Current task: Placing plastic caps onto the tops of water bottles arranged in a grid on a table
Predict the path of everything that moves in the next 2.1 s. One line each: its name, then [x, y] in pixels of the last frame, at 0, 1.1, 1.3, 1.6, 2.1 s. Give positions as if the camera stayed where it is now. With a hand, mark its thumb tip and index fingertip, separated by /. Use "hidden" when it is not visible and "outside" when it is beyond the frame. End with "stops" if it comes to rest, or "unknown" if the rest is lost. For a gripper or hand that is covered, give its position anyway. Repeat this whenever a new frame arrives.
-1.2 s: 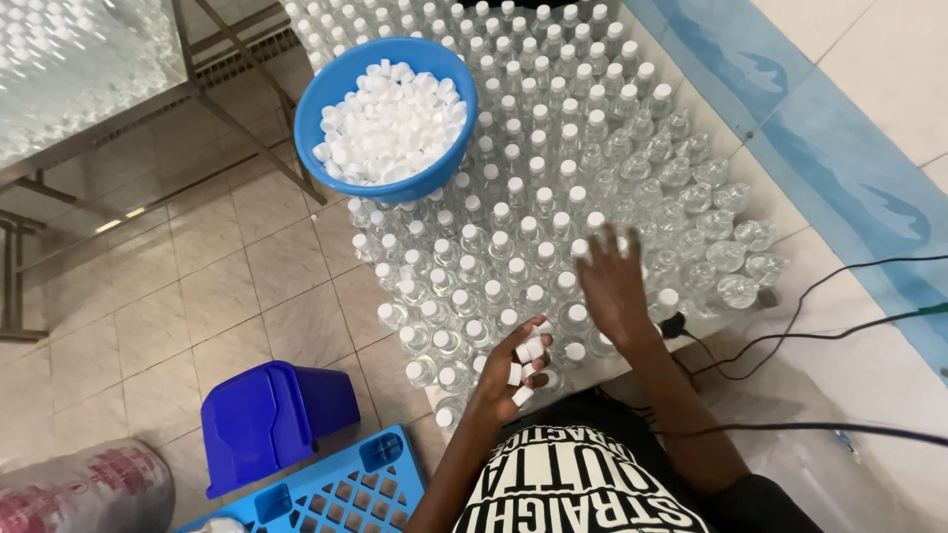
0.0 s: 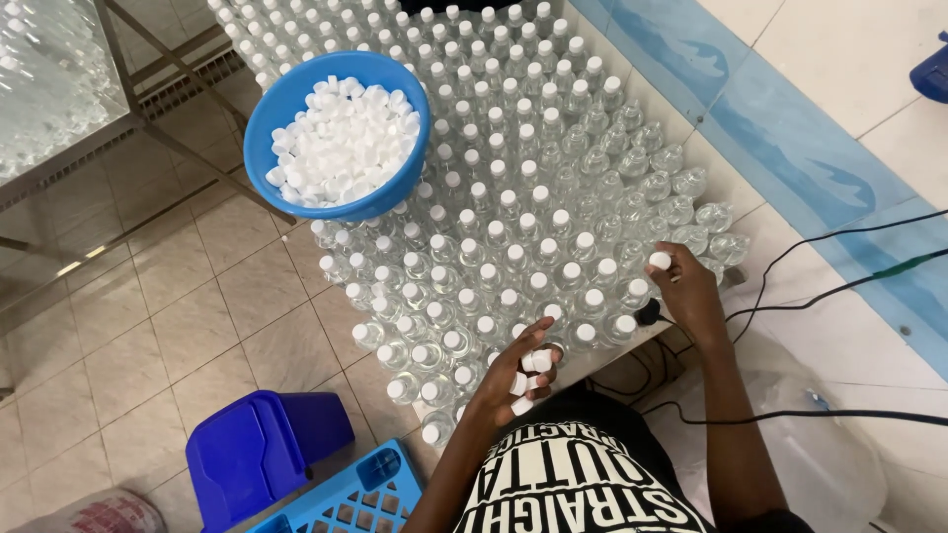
single white plastic cap: [659, 261] [640, 240] stops
right hand: [646, 266]/[656, 246] [632, 240]/[633, 240] [631, 243]/[628, 240] [634, 247]/[629, 239] [625, 238]/[631, 236]

